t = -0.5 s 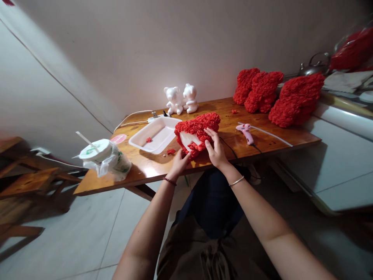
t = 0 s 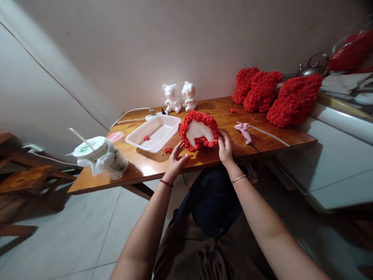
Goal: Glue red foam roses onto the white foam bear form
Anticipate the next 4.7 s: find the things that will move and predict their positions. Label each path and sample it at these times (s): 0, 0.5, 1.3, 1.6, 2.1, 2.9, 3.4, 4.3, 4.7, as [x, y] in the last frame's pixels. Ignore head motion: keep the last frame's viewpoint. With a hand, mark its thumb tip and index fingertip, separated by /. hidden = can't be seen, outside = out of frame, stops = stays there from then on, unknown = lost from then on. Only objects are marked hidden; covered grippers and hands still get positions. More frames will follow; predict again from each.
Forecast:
foam bear partly covered in red roses: [199, 131] [203, 130] [207, 131] [204, 129] stops
pink hot glue gun: [244, 131] [244, 131] [244, 131] [244, 131] [244, 131] [243, 128] [264, 122] [269, 154] [270, 155]
small red foam rose: [146, 138] [146, 138] [146, 138] [149, 134] [153, 129] [206, 150] [219, 137] [228, 144] [229, 145]
left hand: [190, 154]/[184, 142] [193, 151]/[190, 139] [197, 156]/[194, 144] unknown
right hand: [220, 137]/[217, 131] [223, 136]/[220, 134] [229, 137]/[225, 136] [228, 137]/[223, 136] [239, 142]/[243, 134] [237, 136]/[249, 129] [258, 126]/[260, 126] [256, 158]/[260, 163] [257, 158]/[258, 161]

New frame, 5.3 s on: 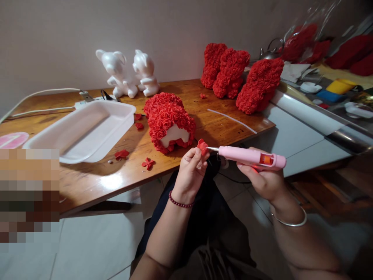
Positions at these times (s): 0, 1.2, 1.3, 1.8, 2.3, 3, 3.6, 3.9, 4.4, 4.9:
foam bear partly covered in red roses: [169, 123] [169, 123] [169, 123] [169, 123] [168, 126] [131, 141] [123, 143] [124, 141] stops
pink hot glue gun: [252, 158] [210, 114] [210, 114] [213, 122] stops
small red foam rose: [202, 146] [153, 150] [148, 149] [132, 147] [130, 139] [108, 178] [118, 164] [118, 161] hidden hidden
left hand: [204, 148]/[201, 151] [145, 154]/[152, 158] [142, 153]/[148, 157] [128, 147]/[133, 152] [130, 142]/[132, 144] [103, 186]/[110, 188] [118, 163]/[124, 163] [119, 158]/[125, 162] [123, 153]/[127, 159] [124, 156]/[123, 152]
right hand: [237, 162]/[243, 169] [208, 121]/[207, 122] [208, 122]/[207, 123] [215, 130]/[219, 124] [179, 140]/[189, 122] [149, 139]/[139, 127] [140, 141]/[124, 134] [138, 141]/[122, 135] [136, 140]/[120, 136] [131, 128]/[120, 127]

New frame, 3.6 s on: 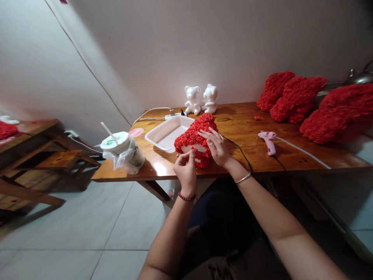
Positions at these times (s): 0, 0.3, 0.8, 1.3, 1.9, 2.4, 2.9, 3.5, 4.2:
foam bear partly covered in red roses: [196, 140] [196, 139] [197, 139] [196, 139] [197, 139] [198, 139] [198, 139] [199, 139] [222, 134]
left hand: [194, 151]/[194, 153] [194, 148]/[195, 152] [196, 146]/[195, 150] [195, 148]/[195, 146] [196, 146]/[195, 145] [196, 144]/[196, 145] [197, 147]/[197, 145] [191, 148]/[190, 139] [207, 147]/[201, 132]
right hand: [207, 140]/[197, 134] [206, 140]/[196, 135] [204, 139]/[195, 135] [203, 131]/[196, 129] [199, 134]/[191, 131] [198, 134]/[191, 132] [201, 134]/[193, 131] [207, 134]/[200, 130] [247, 139]/[237, 132]

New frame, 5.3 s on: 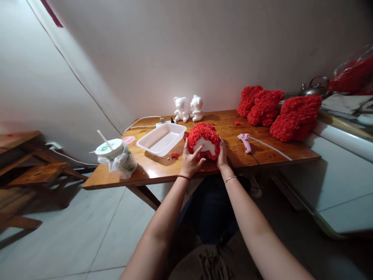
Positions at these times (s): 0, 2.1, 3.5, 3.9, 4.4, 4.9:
left hand: [206, 158]/[201, 146] [203, 154]/[199, 142] [194, 148]/[190, 142] [194, 148]/[190, 142] stops

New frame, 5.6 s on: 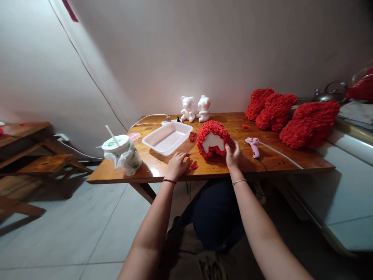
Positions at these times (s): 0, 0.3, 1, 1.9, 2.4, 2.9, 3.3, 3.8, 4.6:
flat red foam petal piece: [194, 165] [195, 166] [194, 164] [193, 164] [177, 156] [177, 154] [184, 158] hidden hidden
left hand: [189, 159]/[190, 157] [196, 167]/[193, 165] [193, 162]/[191, 161] [195, 163]/[194, 163] [186, 153]/[186, 156] [181, 152]/[182, 151] [183, 150]/[185, 152] [189, 155]/[187, 147] [198, 148]/[192, 135]
right hand: [226, 144]/[229, 139] [226, 145]/[229, 140] [226, 144]/[229, 140] [226, 145]/[229, 140] [225, 144]/[228, 140] [223, 145]/[227, 141] [222, 145]/[225, 141] [221, 145]/[223, 141] [219, 147]/[222, 142]

